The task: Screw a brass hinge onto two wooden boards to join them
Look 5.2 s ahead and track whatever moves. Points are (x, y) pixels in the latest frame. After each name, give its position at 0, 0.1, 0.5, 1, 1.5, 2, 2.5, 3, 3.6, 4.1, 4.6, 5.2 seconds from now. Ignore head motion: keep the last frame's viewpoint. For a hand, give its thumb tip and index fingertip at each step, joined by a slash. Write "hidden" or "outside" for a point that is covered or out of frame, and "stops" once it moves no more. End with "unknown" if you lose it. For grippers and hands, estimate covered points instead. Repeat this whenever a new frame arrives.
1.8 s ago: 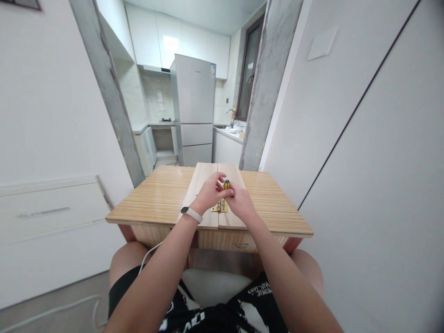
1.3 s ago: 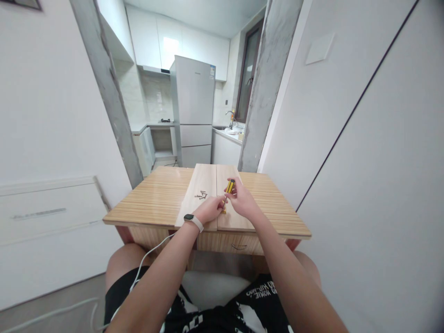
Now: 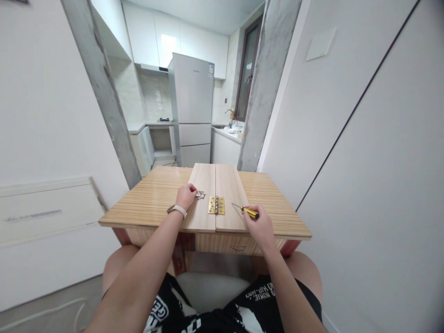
yellow and black screwdriver: (248, 212) (244, 211) (237, 209) (150, 205) stops
light wooden board: (202, 192) (202, 192) (202, 192) (202, 192) (195, 193) (166, 192) (140, 190) (133, 188) (135, 189) (137, 188) (140, 189) (162, 192)
light wooden board: (230, 193) (230, 193) (230, 193) (230, 193) (224, 193) (195, 191) (171, 188) (166, 186) (166, 187) (167, 187) (171, 188) (194, 191)
left hand: (198, 192)/(197, 193) (198, 192)/(198, 195) (192, 195)/(192, 195) (191, 210)/(190, 205) (188, 210)/(185, 205) (155, 211)/(156, 208) (132, 214)/(132, 212) (126, 212)/(125, 211) (126, 203)/(120, 206) (129, 202)/(122, 206) (133, 204)/(126, 207) (157, 210)/(151, 210)
right hand: (245, 211)/(248, 211) (243, 213)/(244, 213) (241, 212)/(241, 213) (239, 203)/(241, 206) (241, 209)/(241, 202) (212, 208)/(213, 202) (183, 206)/(187, 202) (174, 206)/(179, 204) (171, 207)/(173, 201) (170, 208)/(173, 202) (176, 209)/(178, 202) (201, 214)/(200, 206)

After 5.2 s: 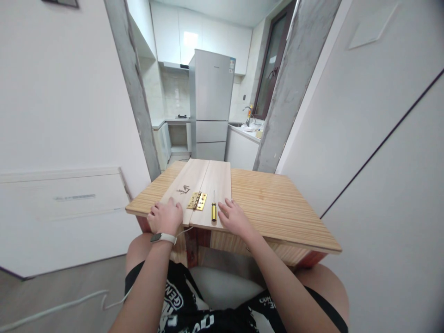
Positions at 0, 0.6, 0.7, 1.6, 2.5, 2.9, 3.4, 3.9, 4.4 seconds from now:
yellow and black screwdriver: (214, 209) (214, 209) (214, 209) (214, 209) (214, 209) (260, 212) (259, 203) (258, 197) (256, 195)
brass hinge: (197, 201) (197, 201) (197, 201) (197, 201) (197, 201) (197, 201) (197, 201) (197, 201) (242, 205)
light wooden board: (186, 187) (223, 194) (229, 195) (240, 194) (242, 185) stops
light wooden board: (215, 189) (246, 194) (250, 194) (259, 194) (260, 191) stops
left hand: (178, 203)/(171, 203) (211, 209)/(204, 203) (216, 211)/(209, 204) (225, 212)/(217, 205) (230, 205)/(222, 190) (231, 208)/(223, 193) (230, 208)/(223, 194) (236, 212)/(235, 189) (237, 215)/(245, 193)
right hand: (220, 212)/(218, 204) (255, 218)/(251, 209) (260, 219)/(256, 209) (269, 219)/(264, 209) (254, 213)/(263, 212) (257, 216)/(259, 208) (261, 206)/(259, 207) (259, 197)/(260, 200) (246, 209)/(251, 207)

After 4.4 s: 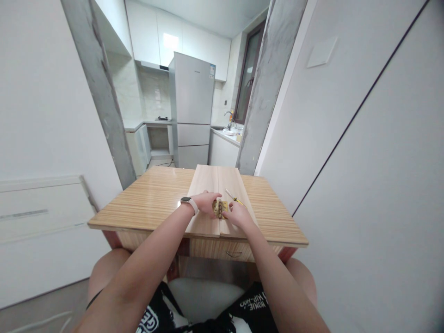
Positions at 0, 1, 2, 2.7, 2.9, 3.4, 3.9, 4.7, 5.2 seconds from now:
brass hinge: (221, 209) (223, 205) (230, 194) (229, 194) (229, 194) (230, 203) (233, 205) (232, 205) (224, 207)
left hand: (215, 220)/(223, 197) (219, 206)/(216, 205) (223, 195)/(222, 195) (225, 198)/(224, 199) (224, 197)/(224, 198) (216, 203)/(222, 203) (220, 209)/(227, 207) (217, 208)/(225, 206) (219, 204)/(216, 206)
right hand: (224, 213)/(229, 210) (228, 208)/(230, 208) (236, 197)/(237, 197) (229, 199)/(232, 204) (231, 199)/(231, 201) (241, 202)/(236, 202) (247, 209)/(238, 204) (247, 207)/(239, 199) (228, 208)/(231, 214)

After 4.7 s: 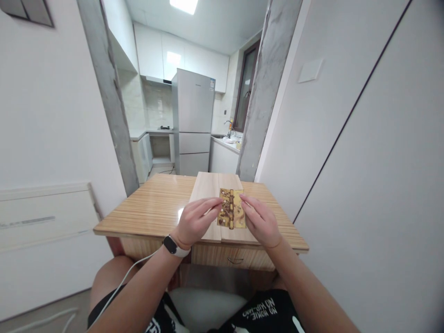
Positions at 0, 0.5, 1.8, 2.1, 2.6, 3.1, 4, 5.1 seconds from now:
brass hinge: (232, 208) (224, 211) (221, 215) stops
left hand: (218, 212)/(226, 210) (220, 208)/(217, 210) (219, 211)/(215, 209) (218, 212)/(216, 209) (216, 219)/(217, 214) (216, 221)/(221, 220) (215, 221)/(219, 221) (215, 221)/(219, 223)
right hand: (245, 210)/(238, 203) (228, 212)/(231, 218) (226, 213)/(227, 214) (227, 213)/(227, 215) (226, 217)/(227, 217) (227, 222)/(224, 221) stops

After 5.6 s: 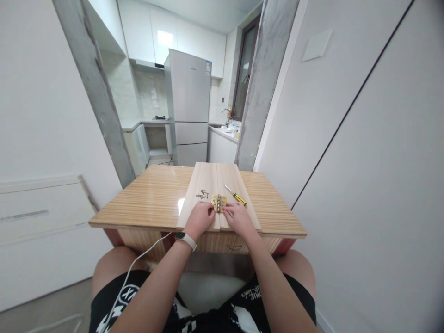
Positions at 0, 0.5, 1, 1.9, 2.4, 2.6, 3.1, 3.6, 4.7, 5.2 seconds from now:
right hand: (225, 211)/(220, 210) (224, 212)/(221, 211) (224, 212)/(221, 211) (224, 212)/(221, 211) (225, 212)/(222, 212) (225, 212)/(222, 209) (226, 212)/(222, 211) (227, 212)/(223, 210) (228, 212)/(227, 203) (228, 212)/(226, 204)

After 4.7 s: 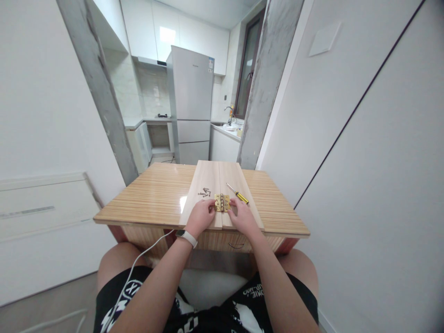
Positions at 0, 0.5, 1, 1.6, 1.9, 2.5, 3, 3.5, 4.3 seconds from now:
small dark screw: hidden hidden hidden hidden hidden (213, 187) (212, 192) (217, 192) (220, 191)
left hand: (213, 209)/(219, 203) (213, 209)/(219, 202) (213, 209)/(219, 202) (211, 200)/(213, 196) (210, 194)/(207, 192) (210, 188)/(211, 189) (209, 191)/(213, 192) (214, 192)/(218, 193) (217, 192)/(222, 192)
right hand: (230, 211)/(229, 201) (230, 211)/(229, 202) (230, 211)/(228, 204) (230, 210)/(229, 202) (229, 210)/(229, 201) (238, 199)/(238, 196) (241, 200)/(242, 196) (244, 200)/(241, 198) (245, 198)/(242, 195)

